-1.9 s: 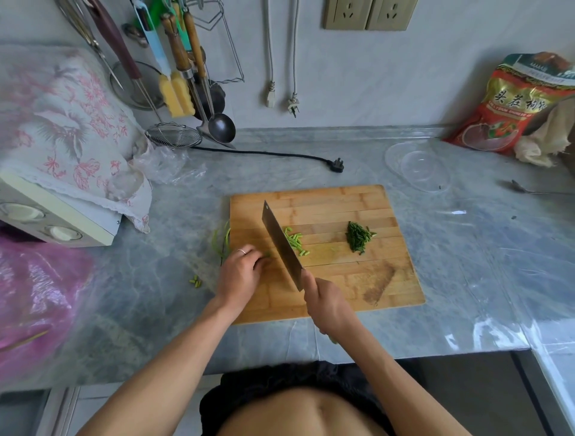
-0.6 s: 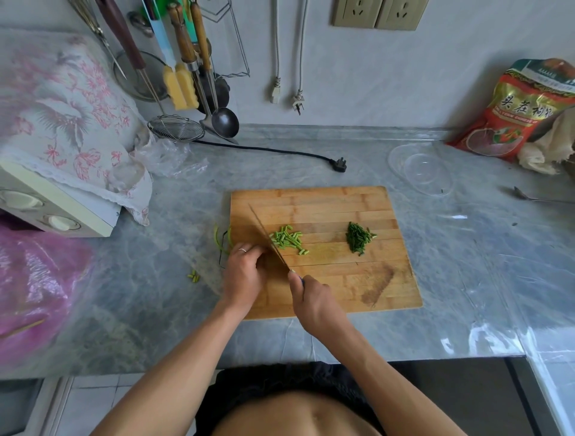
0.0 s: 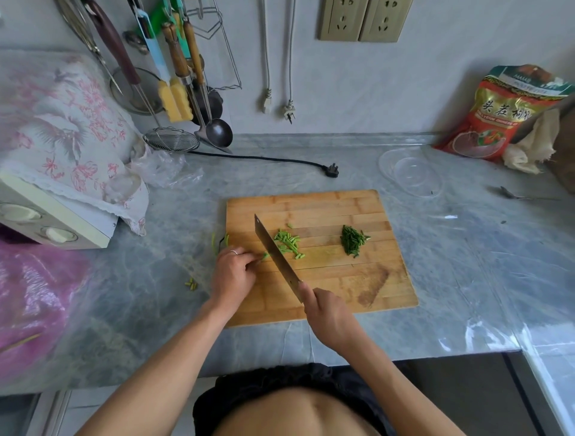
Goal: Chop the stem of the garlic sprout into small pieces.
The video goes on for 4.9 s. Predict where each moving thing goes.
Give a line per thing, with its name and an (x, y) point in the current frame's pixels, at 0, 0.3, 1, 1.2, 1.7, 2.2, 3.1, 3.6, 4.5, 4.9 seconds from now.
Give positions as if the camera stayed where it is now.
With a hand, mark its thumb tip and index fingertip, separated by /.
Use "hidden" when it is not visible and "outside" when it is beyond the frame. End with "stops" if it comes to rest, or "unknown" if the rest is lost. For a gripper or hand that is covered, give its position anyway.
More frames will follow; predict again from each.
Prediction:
steel cleaver: (280, 261) (274, 260) (265, 252) (278, 251) (277, 255) (275, 259) (270, 265) (265, 264) (279, 250) (278, 258)
bunch of green garlic sprout stems: (235, 254) (232, 254) (229, 254) (229, 255) (247, 260) (249, 260) (247, 265) (250, 266) (245, 265) (248, 269)
left hand: (255, 264)/(261, 257) (259, 261)/(262, 257) (255, 263)/(260, 263) (256, 265)/(260, 259) (253, 265)/(256, 257) (256, 264)/(256, 259) (260, 268)/(261, 265) (256, 270)/(261, 266) (246, 277)/(258, 267) (248, 278)/(261, 265)
right hand: (299, 282)/(313, 312) (296, 279)/(304, 307) (286, 278)/(297, 300) (294, 267)/(299, 302) (295, 277)/(308, 308) (292, 277)/(302, 312) (294, 289)/(306, 317) (286, 291)/(304, 316) (294, 277)/(303, 308) (298, 283)/(313, 314)

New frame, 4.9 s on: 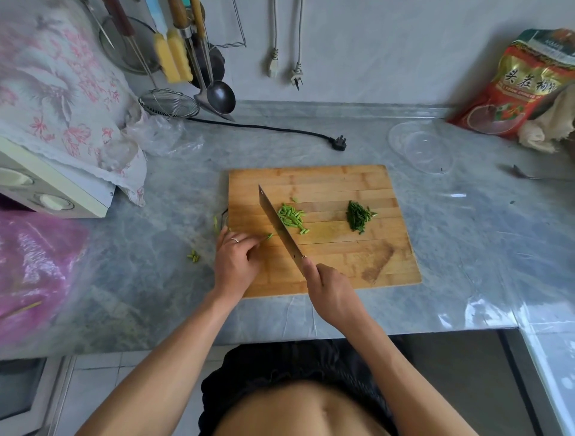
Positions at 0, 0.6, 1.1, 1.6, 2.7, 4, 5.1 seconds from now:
steel cleaver: (284, 232) (274, 237) (275, 242) (281, 241) (267, 229) (274, 231) (275, 232)
left hand: (251, 252)/(264, 239) (253, 251)/(264, 237) (250, 249)/(260, 238) (254, 247)/(259, 240) (255, 243)/(262, 233) stops
right hand: (304, 258)/(318, 289) (296, 263)/(311, 291) (298, 270)/(317, 298) (302, 267)/(319, 296) (293, 252)/(302, 276) (296, 255)/(308, 285) (296, 257)/(308, 286)

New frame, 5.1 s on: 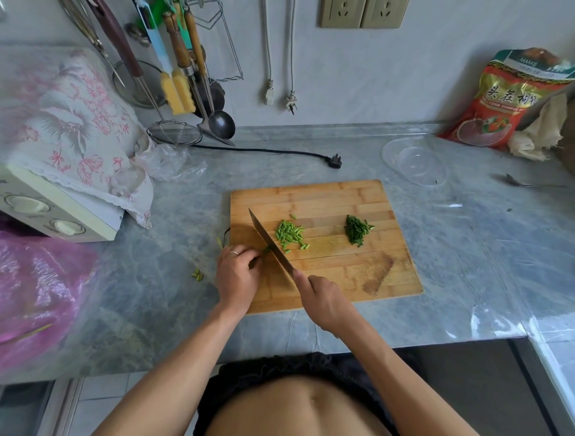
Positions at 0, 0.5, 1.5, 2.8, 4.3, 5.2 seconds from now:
right hand: (295, 270)/(308, 297) (293, 276)/(306, 305) (282, 274)/(294, 297) (290, 275)/(310, 302) (295, 257)/(297, 283) (296, 269)/(312, 300)

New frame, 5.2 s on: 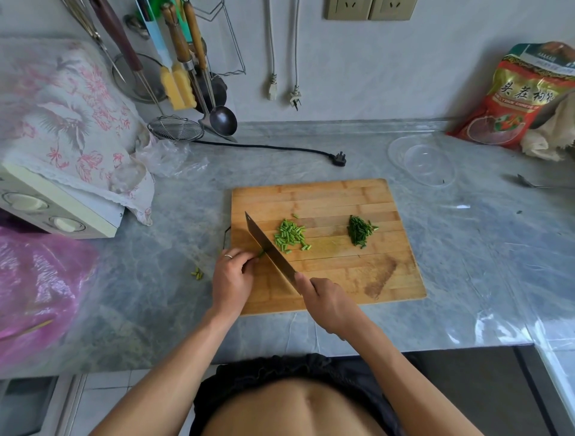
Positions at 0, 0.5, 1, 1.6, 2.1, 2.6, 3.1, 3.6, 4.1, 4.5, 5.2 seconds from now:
steel cleaver: (274, 254) (265, 256) (263, 257) (275, 249) (274, 252) (263, 253) (257, 250) (268, 248) (277, 232) (281, 236) (260, 242)
short garlic sprout end piece: hidden hidden hidden hidden hidden hidden hidden hidden hidden (238, 244) (190, 270)
left hand: (251, 261)/(256, 256) (252, 261)/(256, 255) (249, 265)/(255, 256) (253, 262)/(257, 257) (249, 262)/(255, 251) (252, 258)/(254, 252) (251, 259)/(257, 256) (249, 263)/(257, 255) (253, 252)/(257, 248) (241, 235)/(239, 228) (192, 268)/(192, 259)
right hand: (296, 272)/(311, 304) (288, 282)/(299, 310) (285, 286)/(302, 310) (289, 270)/(293, 302) (291, 272)/(304, 305) (285, 279)/(303, 308) (279, 276)/(289, 297) (286, 265)/(293, 299) (297, 253)/(301, 287) (300, 258)/(301, 293) (283, 259)/(288, 293)

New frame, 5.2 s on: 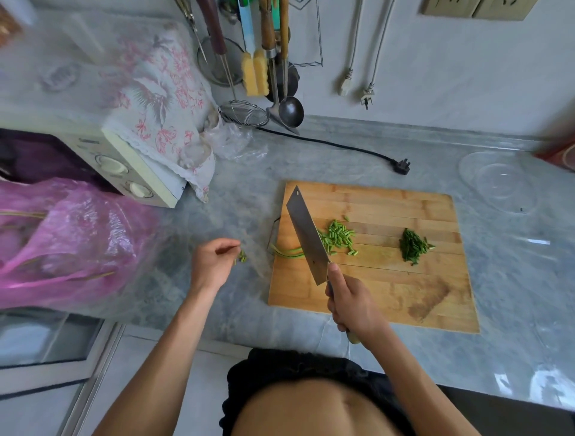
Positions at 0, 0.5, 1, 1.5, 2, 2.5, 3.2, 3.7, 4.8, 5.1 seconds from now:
steel cleaver: (310, 240) (326, 242) (304, 249) (303, 251) (304, 250) (313, 235) (304, 252) (302, 255) (314, 243) (314, 241)
left hand: (237, 251)/(239, 243) (285, 259)/(287, 248) (289, 260)/(291, 255) (289, 264)/(292, 257) (284, 265)/(292, 257) (289, 260)/(294, 255) (288, 258)/(292, 251) (292, 255)/(292, 253) (291, 259)/(292, 256) (283, 259)/(290, 252)
right hand: (331, 262)/(330, 296) (346, 267)/(345, 303) (328, 278)/(343, 302) (325, 281)/(340, 307) (323, 285)/(336, 308) (329, 259)/(335, 288) (323, 275)/(336, 306) (324, 286)/(330, 307) (329, 263)/(328, 298) (331, 263)/(331, 299)

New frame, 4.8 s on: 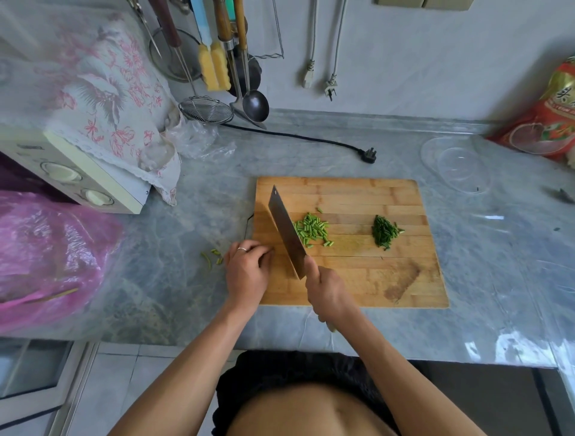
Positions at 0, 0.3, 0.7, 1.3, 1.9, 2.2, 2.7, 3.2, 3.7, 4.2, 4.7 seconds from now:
steel cleaver: (289, 236) (288, 234) (294, 243) (297, 249) (287, 246) (278, 249) (273, 244) (282, 238) (292, 235) (291, 245) (295, 244)
bunch of green garlic sprout stems: (266, 253) (262, 251) (262, 251) (260, 252) (262, 251) (262, 252) (263, 253) (264, 252) (259, 252) (254, 253) (255, 249)
left hand: (268, 255)/(269, 251) (260, 255)/(266, 248) (263, 247)/(265, 243) (262, 256)/(262, 244) (269, 251)/(267, 245) (270, 247)/(269, 245) (267, 253)/(270, 249) (268, 252)/(268, 251) (255, 242)/(259, 237) (250, 260)/(251, 247) (245, 251)/(249, 249)
right hand: (305, 255)/(307, 289) (307, 254)/(310, 290) (312, 264)/(317, 299) (320, 266)/(323, 302) (308, 267)/(324, 298) (304, 273)/(318, 296) (293, 270)/(308, 293) (299, 258)/(301, 284) (309, 257)/(313, 290) (310, 267)/(320, 303) (314, 267)/(320, 301)

